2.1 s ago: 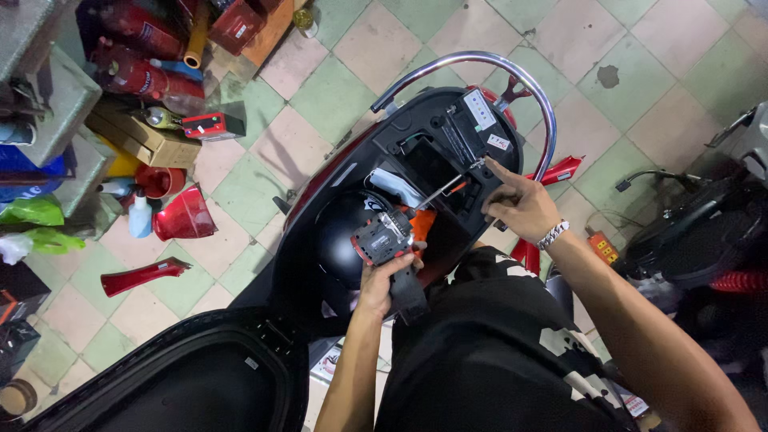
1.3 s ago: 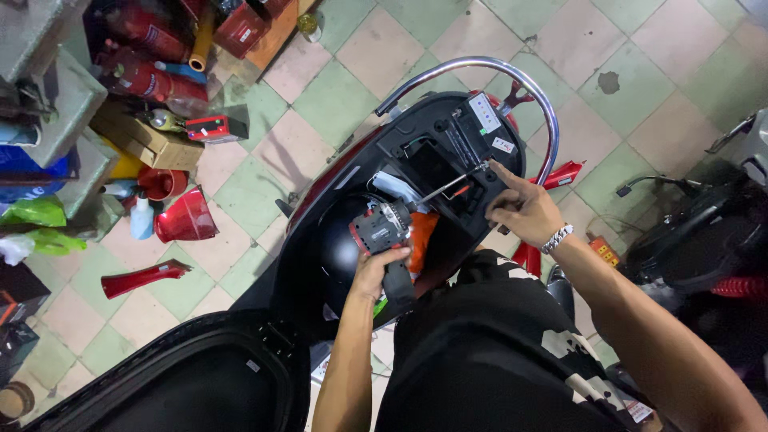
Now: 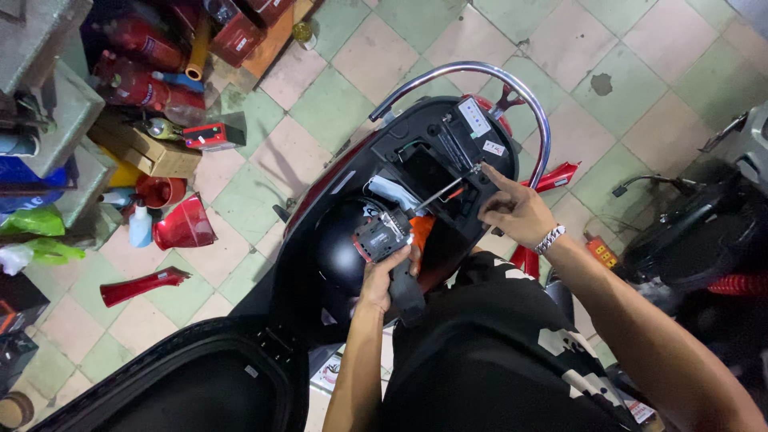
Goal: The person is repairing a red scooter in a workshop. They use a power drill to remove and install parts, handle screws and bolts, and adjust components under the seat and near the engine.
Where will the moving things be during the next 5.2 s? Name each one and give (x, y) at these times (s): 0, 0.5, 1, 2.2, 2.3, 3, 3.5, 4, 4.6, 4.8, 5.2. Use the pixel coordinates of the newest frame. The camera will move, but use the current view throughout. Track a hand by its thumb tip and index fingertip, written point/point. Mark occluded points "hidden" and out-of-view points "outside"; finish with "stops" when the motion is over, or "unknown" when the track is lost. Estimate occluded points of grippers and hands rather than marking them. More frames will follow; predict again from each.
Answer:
grey and red cordless drill: (391, 252) (378, 258) (372, 319) outside outside outside outside outside outside stops
black scooter battery: (473, 136) (473, 136) (501, 129) outside outside outside outside outside stops
orange and black impact driver: hidden hidden hidden (464, 404) (464, 404) (464, 404) (464, 404) (451, 407) outside stops
left hand: (409, 249)/(412, 243) (396, 252)/(400, 245) (387, 290)/(381, 283) outside outside outside outside outside (433, 431)/(430, 426) (434, 428)/(432, 424) outside
right hand: (488, 217)/(485, 162) (492, 183)/(522, 131) (497, 145)/(512, 113) outside outside outside outside (436, 402)/(418, 400) (428, 415)/(417, 415) (423, 408)/(421, 411) (426, 403)/(423, 403)

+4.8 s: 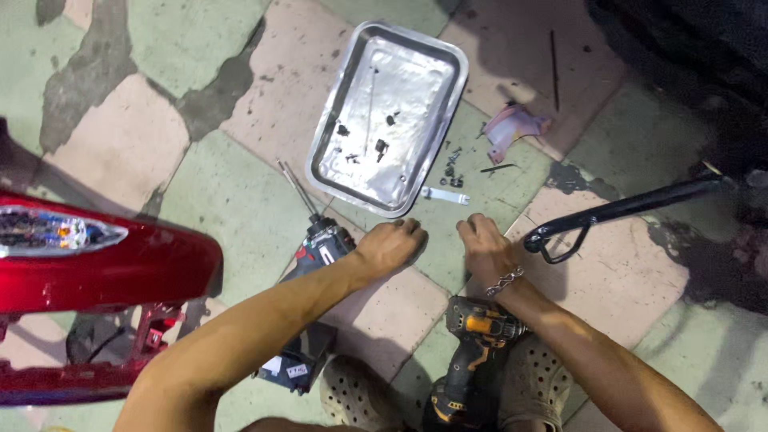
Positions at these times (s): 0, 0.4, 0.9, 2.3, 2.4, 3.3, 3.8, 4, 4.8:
small flat metal bracket: (445, 196) (445, 196) (445, 196) (430, 222) (427, 224) hidden hidden hidden hidden
small curved pink plastic cover: (514, 127) (514, 127) (514, 127) (514, 127) (514, 127) (509, 147) (412, 122) (383, 135) (374, 153)
handful of small black screws: (451, 169) (451, 169) (446, 181) (391, 168) stops
left hand: (412, 244)/(415, 236) (382, 214)/(383, 193) (432, 191)/(448, 167) (431, 189)/(440, 183) (430, 190)/(440, 185) (476, 144)/(473, 122) (370, 108)/(364, 99) (362, 131)/(354, 113) (410, 184)/(415, 179)
right hand: (470, 232)/(460, 224) (462, 230)/(460, 222) (441, 217)/(452, 188) (441, 232)/(446, 217) (440, 234)/(445, 220) (489, 217)/(509, 189) (530, 203)/(536, 193) (515, 201)/(517, 189) (470, 203)/(472, 202)

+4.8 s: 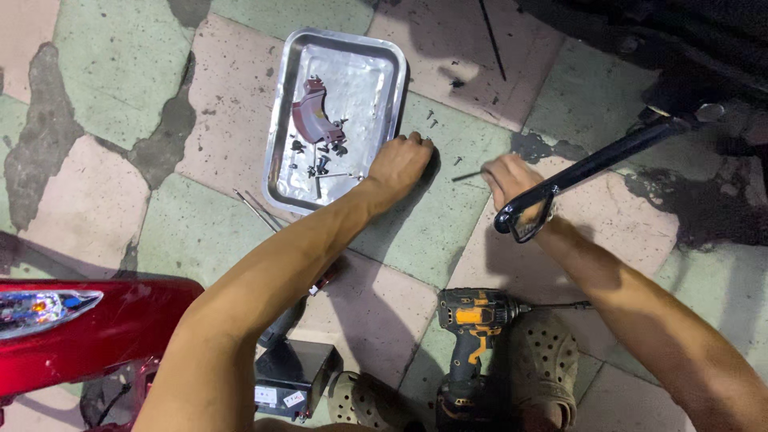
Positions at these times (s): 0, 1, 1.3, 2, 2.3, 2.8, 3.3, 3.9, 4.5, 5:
left hand: (413, 159)/(419, 153) (422, 182)/(426, 174) (394, 144)/(405, 124) (476, 176)/(484, 167) (411, 163)/(408, 147) (479, 196)/(486, 163) outside unknown
right hand: (482, 171)/(484, 170) (446, 174)/(446, 169) (455, 154)/(449, 136) (510, 130)/(518, 121) (498, 135)/(502, 121) (575, 312)/(572, 267) unknown

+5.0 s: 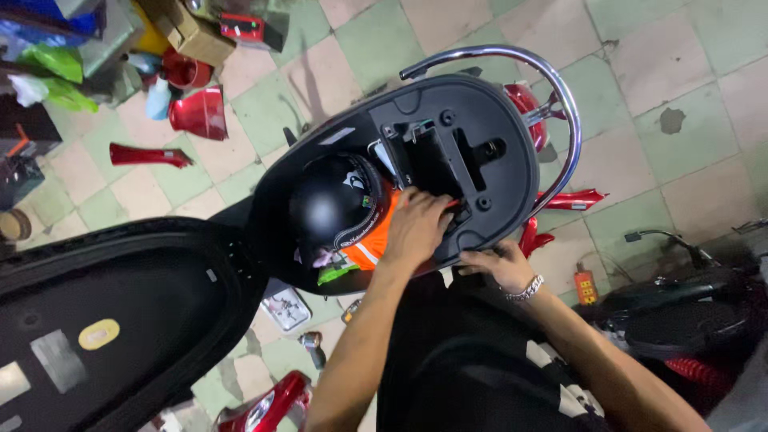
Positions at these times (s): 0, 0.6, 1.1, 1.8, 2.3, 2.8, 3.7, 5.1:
black under-seat storage tub: (396, 186) (420, 170) (414, 172) (415, 175) (419, 176) (420, 179) (422, 182) (413, 175)
left hand: (449, 213)/(447, 195) (478, 210)/(480, 195) (475, 218)/(468, 199) (461, 182)/(461, 177) (502, 210)/(486, 180) (502, 209)/(485, 188) (502, 214)/(486, 191) (486, 247)/(479, 188)
right hand: (470, 257)/(466, 247) (491, 240)/(484, 235) (488, 239)/(484, 239) (487, 234)/(485, 234) (493, 231)/(491, 229) (491, 236)/(488, 233) (490, 236)/(486, 237) (504, 250)/(496, 235)

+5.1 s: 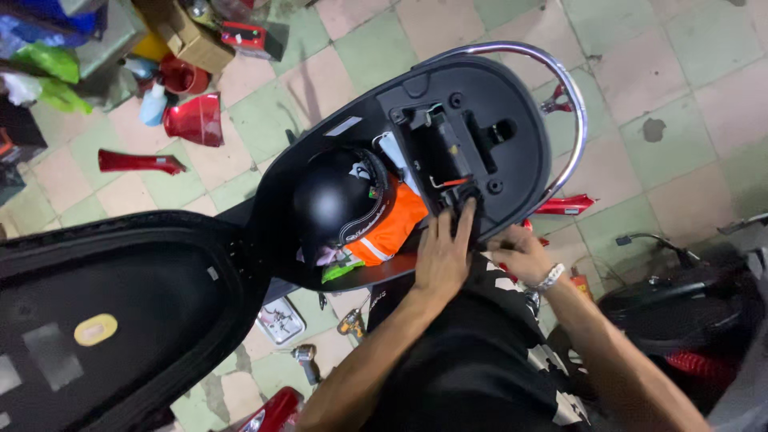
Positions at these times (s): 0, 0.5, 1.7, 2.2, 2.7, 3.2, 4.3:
black scooter seat: (102, 324) (102, 324) (102, 324) (84, 340) (181, 224) (318, 190) outside
black under-seat storage tub: (402, 178) (404, 173) (403, 178) (414, 174) (462, 147) hidden hidden
left hand: (473, 252)/(467, 193) (470, 245)/(466, 201) (465, 239)/(470, 211) outside (274, 335)/(164, 368) (272, 292)/(275, 280) outside
right hand: (490, 254)/(483, 239) (512, 201)/(506, 188) (554, 65)/(546, 74) (546, 71)/(550, 67) (481, 25)/(459, 57) (442, 88)/(446, 71) (647, 17)/(638, 29)

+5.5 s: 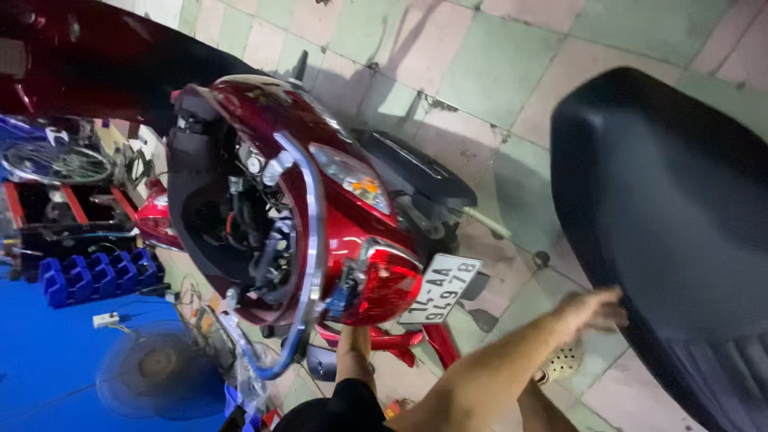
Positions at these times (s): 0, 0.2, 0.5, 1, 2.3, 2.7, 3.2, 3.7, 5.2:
black scooter seat: (678, 240) (653, 227) (653, 227) (653, 227) hidden hidden hidden hidden hidden
red scooter side body panel: (198, 258) (198, 258) (198, 258) (221, 204) (207, 150) (211, 154) (208, 140) (232, 151) (211, 132)
left hand: (617, 289)/(621, 300) (573, 375)/(569, 376) (393, 356)/(395, 361) (267, 264)/(275, 264) (249, 137)/(247, 130) (252, 142)/(252, 129) (229, 126)/(245, 129) (237, 139)/(245, 141) (236, 127)/(243, 116)
right hand: (632, 352)/(626, 342) (633, 316)/(629, 302) (367, 241)/(377, 215) (277, 230)/(285, 205) (254, 186)/(265, 182) (259, 194)/(270, 190) (251, 182)/(260, 181) (255, 186)/(262, 187) (240, 146)/(247, 145)

